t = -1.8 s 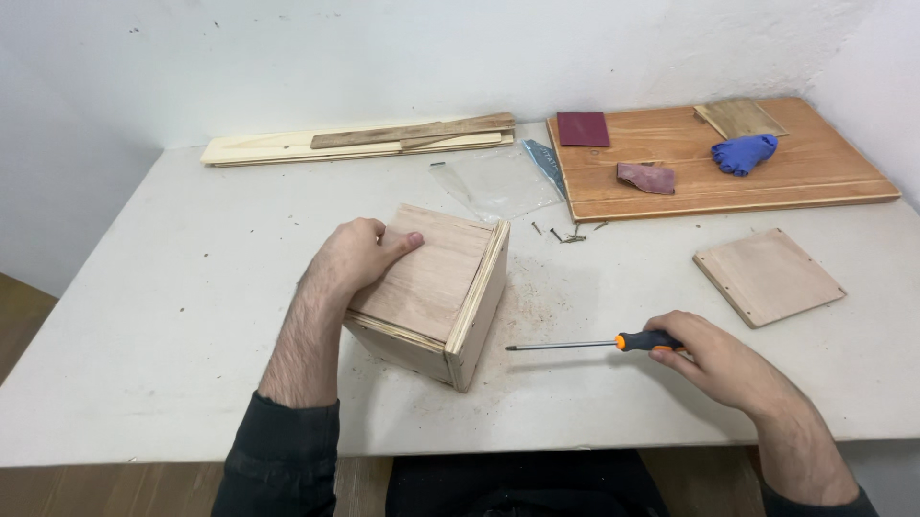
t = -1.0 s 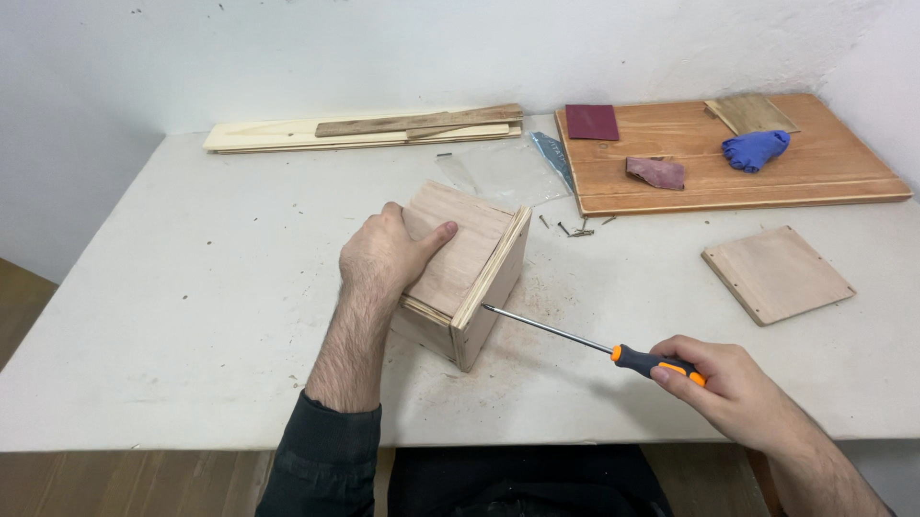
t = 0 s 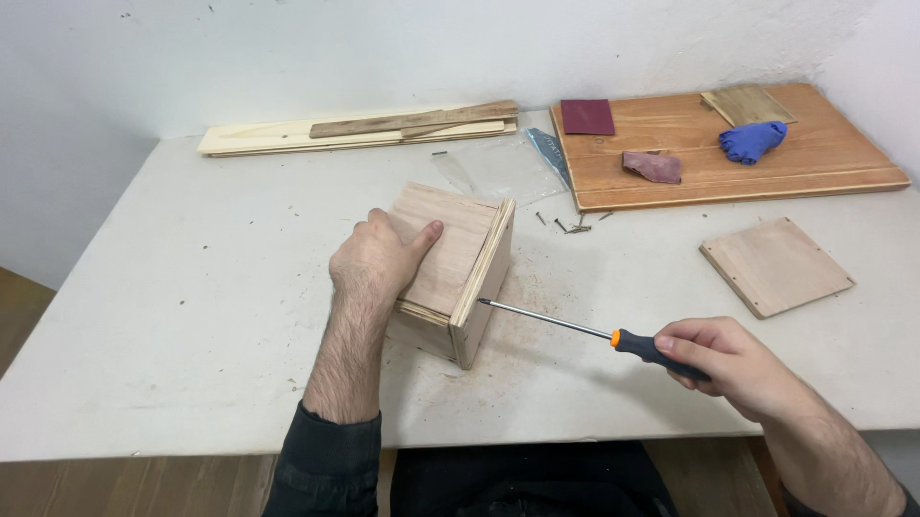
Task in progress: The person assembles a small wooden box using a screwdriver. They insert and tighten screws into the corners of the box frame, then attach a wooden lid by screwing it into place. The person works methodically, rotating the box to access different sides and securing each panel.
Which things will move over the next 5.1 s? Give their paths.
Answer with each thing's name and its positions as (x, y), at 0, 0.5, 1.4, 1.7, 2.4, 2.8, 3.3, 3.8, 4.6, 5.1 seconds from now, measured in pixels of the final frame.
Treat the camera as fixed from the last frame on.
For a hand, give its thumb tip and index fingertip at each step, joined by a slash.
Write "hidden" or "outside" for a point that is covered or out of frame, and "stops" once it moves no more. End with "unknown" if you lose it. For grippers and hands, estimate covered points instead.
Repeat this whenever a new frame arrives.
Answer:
black and orange screwdriver: (604, 336) (607, 328) (606, 331) (607, 332) (598, 343) (597, 347) (598, 320) (599, 310) (600, 314) (604, 321)
right hand: (661, 341)/(653, 365) (665, 334)/(658, 353) (663, 340)/(656, 358) (664, 340)/(656, 359) (647, 354)/(657, 388) (636, 387)/(646, 334) (647, 335)/(650, 298) (656, 331)/(652, 293) (647, 331)/(650, 308) (656, 321)/(657, 322)

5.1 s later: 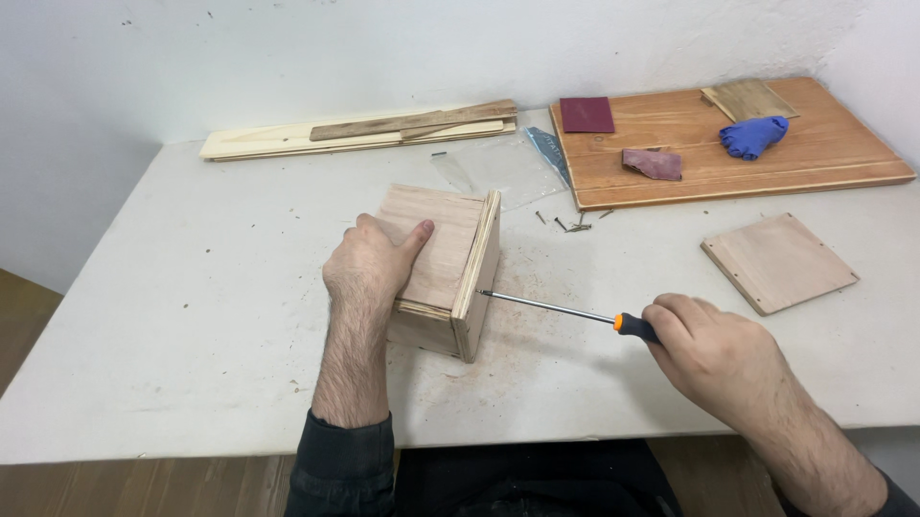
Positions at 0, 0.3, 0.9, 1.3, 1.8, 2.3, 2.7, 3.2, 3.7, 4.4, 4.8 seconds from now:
black and orange screwdriver: (605, 319) (606, 315) (606, 319) (607, 318) (587, 346) (576, 346) (575, 345) (575, 345) (575, 345) (616, 256) (619, 264)
small metal screw: (482, 292) (482, 292) (482, 292) (482, 292) (482, 292) (482, 292) (487, 290) (525, 265) (578, 238) (575, 242) (573, 245)
left hand: (430, 220)/(373, 238) (430, 220)/(372, 238) (430, 220)/(374, 239) (431, 220)/(373, 239) (429, 219)/(376, 238) (429, 219)/(376, 238) (429, 218)/(375, 238) (432, 219)/(377, 239) (430, 218)/(375, 237) (430, 223)/(381, 242) (439, 223)/(394, 241)
right hand: (658, 318)/(659, 320) (641, 330)/(645, 309) (633, 321)/(647, 321) (633, 318)/(646, 321) (614, 352)/(610, 330) (600, 350)/(591, 332) (493, 313)/(495, 289) (534, 265)/(534, 265) (586, 258)/(591, 250) (653, 278)/(644, 263) (658, 283)/(649, 280)

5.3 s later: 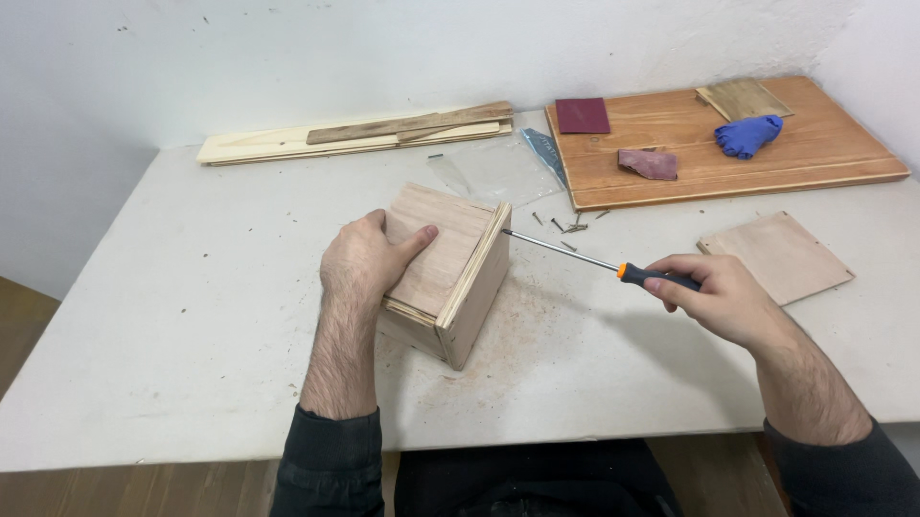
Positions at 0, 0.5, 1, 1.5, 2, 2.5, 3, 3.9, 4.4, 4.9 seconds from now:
black and orange screwdriver: (612, 267) (611, 265) (610, 266) (612, 269) (614, 265) (616, 267) (618, 266) (576, 339) (561, 339) (556, 337)
left hand: (435, 227)/(390, 243) (434, 228)/(389, 243) (433, 228)/(382, 236) (432, 227)/(383, 236) (433, 226)/(384, 236) (434, 227)/(385, 236) (434, 227)/(385, 238) (436, 230)/(383, 226) stops
right hand: (651, 283)/(641, 289) (644, 277)/(655, 267) (647, 288)/(657, 271) (632, 293)/(648, 253) (647, 281)/(652, 268) (652, 279)/(661, 272) (645, 274)/(660, 270) (597, 341)/(581, 323) (570, 346)/(567, 321) (508, 226)/(506, 235)

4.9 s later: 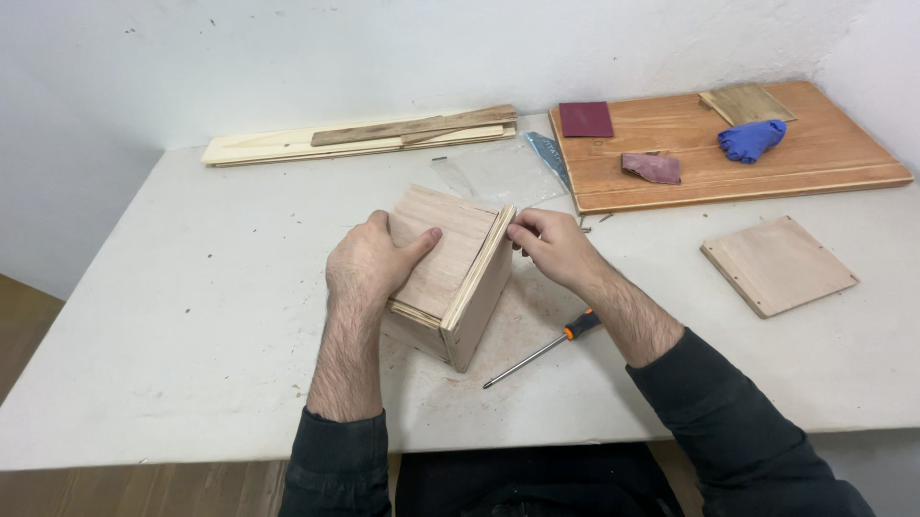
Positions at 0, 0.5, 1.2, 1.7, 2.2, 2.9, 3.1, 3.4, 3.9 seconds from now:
plywood box: (447, 276) (447, 276) (448, 275) (448, 276) (446, 278) (407, 284) (413, 286) (422, 306) (427, 310)
black and orange screwdriver: (561, 339) (561, 339) (561, 339) (561, 339) (557, 341) (560, 337) (568, 330) (594, 330) (657, 309)
small metal screw: (510, 236) (512, 237) (532, 222) (587, 251) stops
left hand: (440, 231)/(387, 226) (439, 233)/(388, 227) (442, 232)/(387, 227) (442, 232)/(387, 228) (434, 238)/(382, 232) (361, 291)/(365, 285) (375, 318)/(373, 313) (460, 352)/(448, 330) (302, 301)/(304, 286)
right hand: (512, 228)/(510, 237) (507, 243)/(512, 230) (542, 225)/(540, 223) (587, 244)/(589, 238) (564, 372)/(556, 339) (599, 329)/(589, 312) (613, 325)/(597, 310) (629, 333)/(618, 319) (703, 336)/(685, 314)

